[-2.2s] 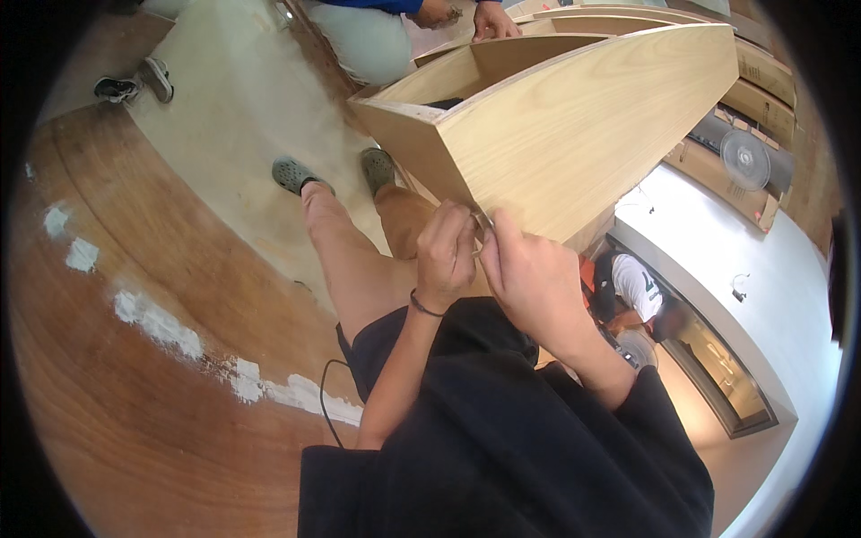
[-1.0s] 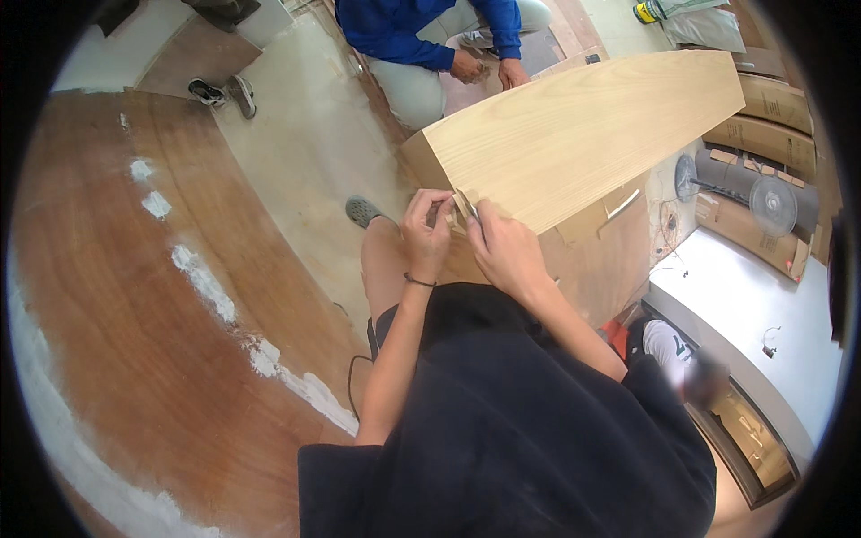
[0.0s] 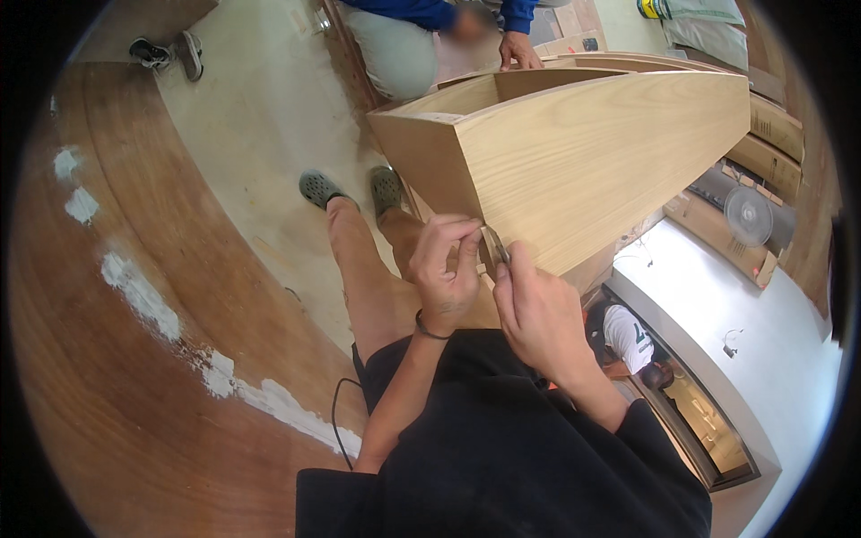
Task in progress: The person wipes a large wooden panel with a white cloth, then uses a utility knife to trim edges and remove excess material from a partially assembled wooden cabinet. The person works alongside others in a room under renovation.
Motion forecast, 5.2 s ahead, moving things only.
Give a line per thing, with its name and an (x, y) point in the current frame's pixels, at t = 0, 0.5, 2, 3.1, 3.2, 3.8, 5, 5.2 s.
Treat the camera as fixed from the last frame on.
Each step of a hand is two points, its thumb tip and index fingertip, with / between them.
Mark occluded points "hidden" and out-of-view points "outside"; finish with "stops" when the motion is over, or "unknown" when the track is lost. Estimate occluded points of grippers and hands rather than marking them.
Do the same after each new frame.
utility knife: (499, 250) (499, 247) (512, 258) (498, 248) (499, 248) (493, 246) (504, 267) (497, 263)
thin wood veneer strip: (484, 246) (486, 246) (491, 252) (485, 252) (485, 252) (479, 256) (479, 261) (473, 261)
left hand: (477, 230)/(474, 226) (478, 232)/(475, 227) (475, 237)/(479, 227) (474, 234)/(475, 228) (474, 233)/(474, 228) (471, 234)/(471, 230) (458, 251)/(473, 229) (455, 255)/(472, 233)

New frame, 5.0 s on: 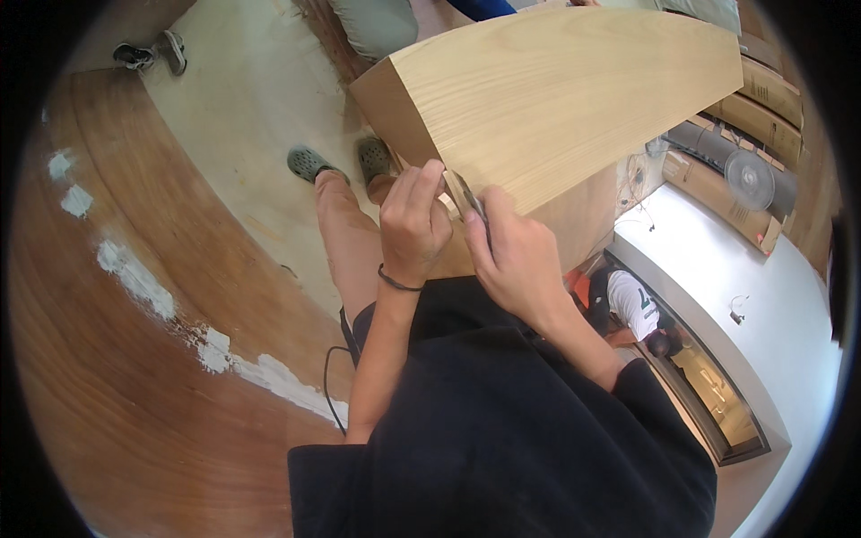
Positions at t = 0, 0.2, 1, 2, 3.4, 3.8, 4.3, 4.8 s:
utility knife: (472, 202) (465, 198) (454, 194) (501, 205) (462, 194) (460, 194) (501, 202) (470, 197)
right hand: (469, 215)/(483, 215) (462, 213)/(478, 215) (458, 218)/(474, 211) (492, 222)/(504, 218) (466, 218)/(482, 214) (464, 215)/(478, 210) (494, 220)/(508, 217) (473, 216)/(485, 215)

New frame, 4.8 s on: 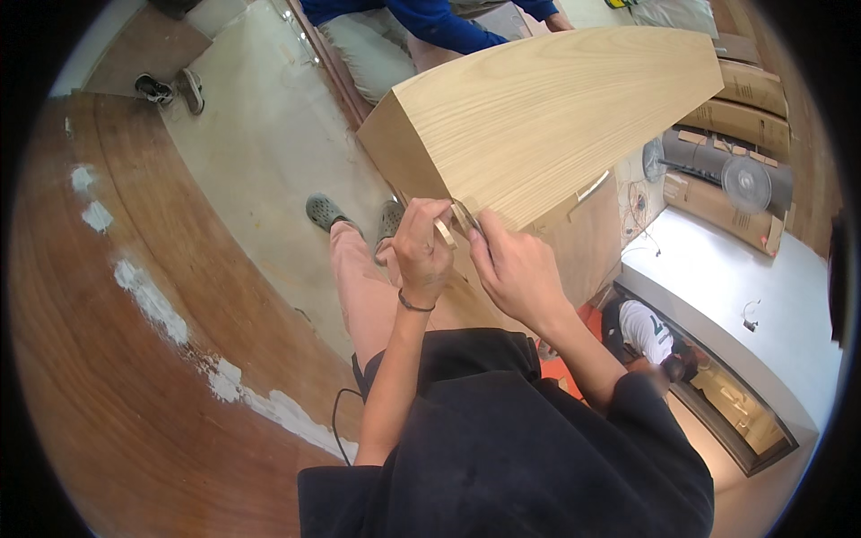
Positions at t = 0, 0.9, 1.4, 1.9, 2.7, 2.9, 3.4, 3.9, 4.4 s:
utility knife: (470, 219) (470, 222) (471, 221) (469, 218) (480, 228) (478, 229) (477, 226) (487, 216) (492, 212)
thin wood veneer strip: (444, 230) (446, 229) (451, 230) (452, 229) (456, 233) (460, 234) (458, 231) (472, 229) (479, 226)
left hand: (440, 218)/(447, 204) (440, 227)/(449, 207) (443, 229)/(451, 209) (446, 230)/(452, 214) (441, 230)/(452, 209) (446, 231)/(454, 211) (447, 230)/(455, 210) (461, 223)/(465, 210) (467, 220)/(469, 209)
right hand: (474, 236)/(485, 236) (474, 240)/(485, 237) (473, 240)/(488, 236) (474, 237)/(487, 232) (482, 243)/(495, 246) (480, 243)/(493, 244) (479, 242)/(493, 242) (487, 233)/(499, 233) (491, 228)/(503, 231)

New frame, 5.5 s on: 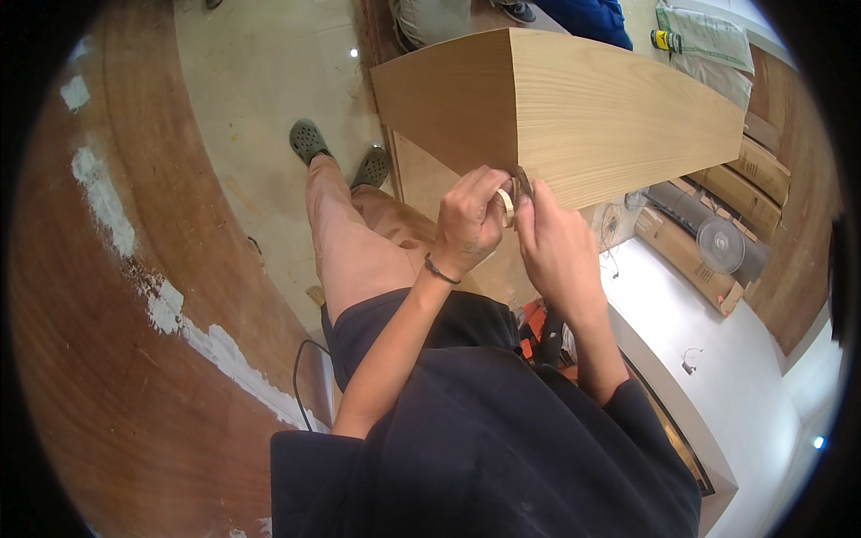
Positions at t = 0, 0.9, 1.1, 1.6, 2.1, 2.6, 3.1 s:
right hand: (521, 201)/(533, 207) (520, 210)/(527, 218) (515, 210)/(523, 217) (511, 216)/(524, 220) (511, 218)/(523, 221) (508, 217)/(523, 217) (511, 207)/(522, 210)

